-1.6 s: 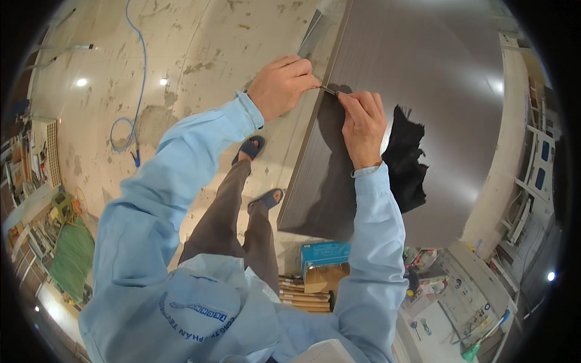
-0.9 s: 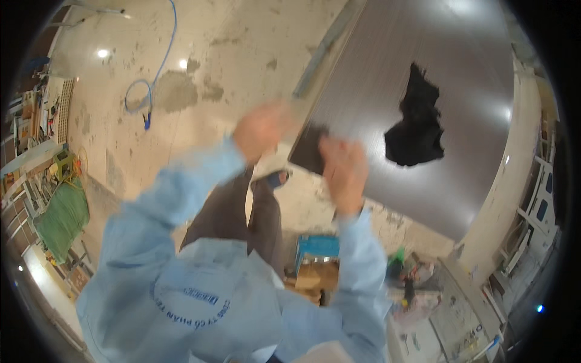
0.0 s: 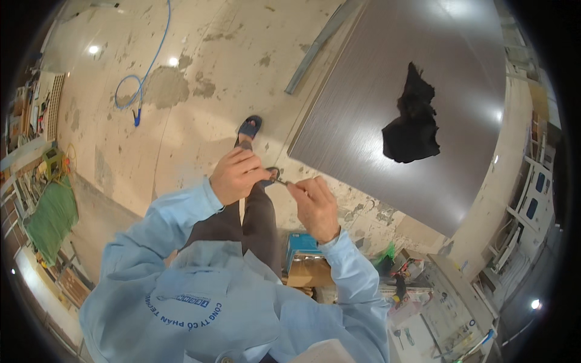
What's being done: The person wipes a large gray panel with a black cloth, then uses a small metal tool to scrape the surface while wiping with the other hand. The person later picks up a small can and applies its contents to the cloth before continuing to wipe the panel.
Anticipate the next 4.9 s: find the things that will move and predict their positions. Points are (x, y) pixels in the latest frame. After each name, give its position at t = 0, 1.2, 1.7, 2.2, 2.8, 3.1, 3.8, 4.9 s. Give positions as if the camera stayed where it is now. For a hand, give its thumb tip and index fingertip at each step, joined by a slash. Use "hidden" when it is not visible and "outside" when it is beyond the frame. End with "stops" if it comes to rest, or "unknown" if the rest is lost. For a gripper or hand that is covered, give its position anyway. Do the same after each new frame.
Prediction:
black cloth: (412, 120) (412, 120) (412, 120) (412, 120) (412, 120) (412, 120) (412, 120) (436, 71)
small metal scraper blade: (281, 181) (308, 126) (289, 165) (332, 69) (286, 227) (293, 219) (324, 195) (278, 163)
left hand: (263, 167)/(270, 166) (286, 111)/(295, 109) (263, 160)/(272, 155) (312, 77)/(315, 72) (297, 140)/(299, 128) (307, 114)/(308, 114) (345, 71)/(351, 49) (425, 60)/(445, 71)
right hand: (301, 180)/(297, 174) (332, 136)/(328, 123) (305, 183)/(303, 172) (349, 87)/(344, 81) (295, 236)/(298, 232) (295, 236)/(295, 231) (315, 202)/(316, 200) (272, 158)/(277, 164)

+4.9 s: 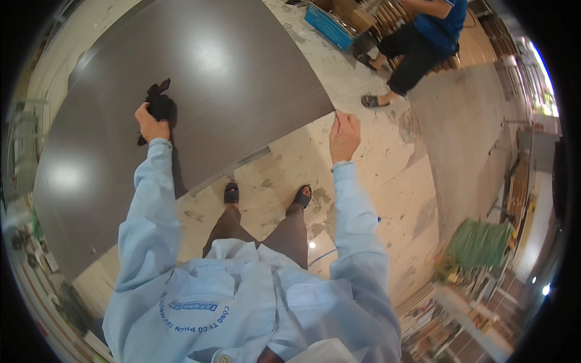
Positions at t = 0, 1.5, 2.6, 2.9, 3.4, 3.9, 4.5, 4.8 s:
small metal scraper blade: (335, 112) (302, 130) (231, 161) (262, 145) (270, 142) (260, 146) (248, 150) (343, 106)
left hand: (161, 119)/(150, 104) (147, 118)/(140, 99) (152, 116)/(145, 97) (154, 116)/(146, 97) (154, 117)/(146, 97) (155, 119)/(147, 99) (151, 119)/(144, 99) (149, 119)/(142, 99)
right hand: (336, 117)/(337, 112) (292, 143)/(294, 134) (252, 163)/(249, 153) (274, 158)/(270, 146) (274, 156)/(270, 150) (281, 151)/(280, 140) (270, 150)/(267, 147) (338, 117)/(340, 114)

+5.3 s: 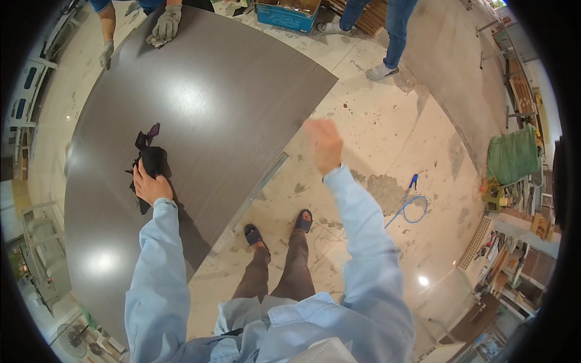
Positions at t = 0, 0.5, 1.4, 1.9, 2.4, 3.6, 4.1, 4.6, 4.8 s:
black cloth: (153, 161) (155, 160) (153, 188) (153, 190) (146, 191) (153, 184) stops
small metal scraper blade: (330, 86) (320, 95) (277, 154) (258, 182) (244, 203) hidden hidden hidden (239, 206)
left hand: (153, 176)/(139, 159) (156, 174)/(140, 158) (160, 203)/(142, 187) (159, 204)/(141, 187) (153, 206)/(136, 190) (159, 197)/(140, 183) (165, 195)/(145, 181) stops
right hand: (318, 119)/(314, 115) (335, 94)/(332, 88) (287, 166)/(281, 157) (281, 179)/(272, 173) (256, 208)/(252, 205) (253, 217)/(250, 213) (250, 217)/(247, 215) (262, 198)/(259, 192) (252, 214)/(245, 208)

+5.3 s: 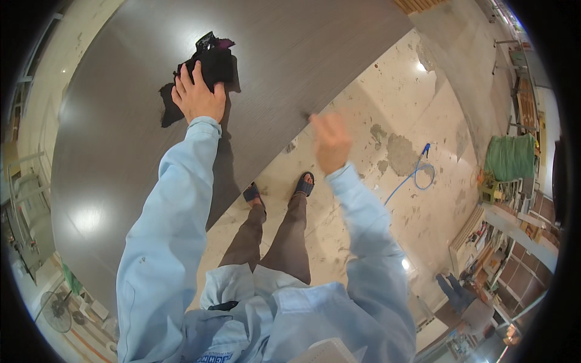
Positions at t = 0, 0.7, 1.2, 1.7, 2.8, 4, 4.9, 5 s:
black cloth: (211, 70) (198, 76) stops
small metal scraper blade: (306, 116) (331, 203) (375, 53) hidden (371, 48) (348, 73) (307, 126) (305, 128)
left hand: (216, 83)/(195, 62) (347, 67)/(356, 53) (253, 163)/(269, 137) (315, 126)/(332, 113) unknown
right hand: (319, 128)/(314, 116) (332, 208)/(333, 205) (370, 62)/(371, 56) (373, 76)/(371, 68) (386, 54)/(380, 49) (359, 87)/(356, 79) (335, 117)/(331, 107) (331, 123)/(326, 114)

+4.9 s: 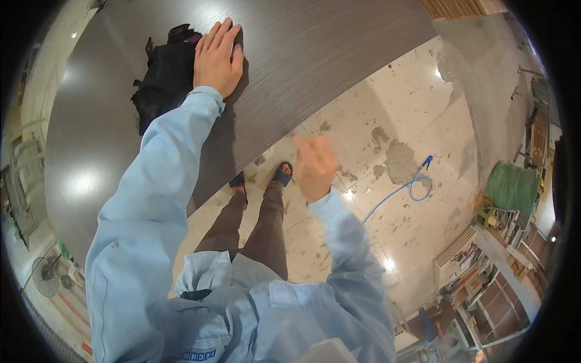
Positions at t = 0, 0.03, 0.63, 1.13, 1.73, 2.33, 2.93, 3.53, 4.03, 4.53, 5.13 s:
black cloth: (168, 77) (168, 77) (168, 77) (168, 77) (171, 68) (166, 73) (276, 123) (281, 104) (138, 209) (130, 213) (130, 211)
small metal scraper blade: (281, 137) (279, 139) (323, 185) hidden hidden (423, 35) (319, 219) (410, 73) (318, 115) (315, 113) (310, 110)
left hand: (236, 47)/(238, 26) (236, 47)/(237, 27) (332, 102)/(350, 78) (217, 128)/(226, 98) (167, 109)/(163, 86) (163, 120)/(158, 98) (292, 131)/(293, 99) (287, 118)/(306, 87) (136, 204)/(124, 191) (129, 203)/(120, 191) unknown
right hand: (317, 130)/(312, 119) (310, 136)/(304, 126) (323, 195)/(325, 192) (344, 84)/(344, 79) (387, 66)/(388, 62) (422, 44)/(422, 41) (318, 223)/(320, 222) (408, 83)/(411, 80) (320, 124)/(320, 116) (273, 162)/(272, 154) (314, 129)/(308, 117)

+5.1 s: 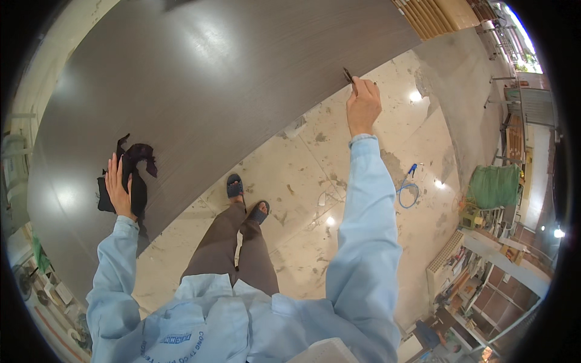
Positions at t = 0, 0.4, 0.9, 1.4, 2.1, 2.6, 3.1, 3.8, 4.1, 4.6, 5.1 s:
black cloth: (127, 181) (128, 179) (129, 180) (129, 179) (129, 177) (125, 177) (128, 177) (132, 162) (130, 144) stops
small metal scraper blade: (349, 76) (348, 72) (339, 83) (323, 95) (233, 160) (210, 178) (240, 151) (220, 173) (213, 181) (244, 149) (279, 117)
right hand: (350, 94)/(348, 82) (348, 89)/(347, 77) (344, 95)/(342, 90) (319, 113)/(318, 104) (253, 166)/(248, 158) (228, 182)/(225, 174) (257, 158)/(251, 149) (284, 138)/(282, 122) (227, 199)/(221, 188) (233, 189)/(227, 180) (294, 125)/(288, 118)

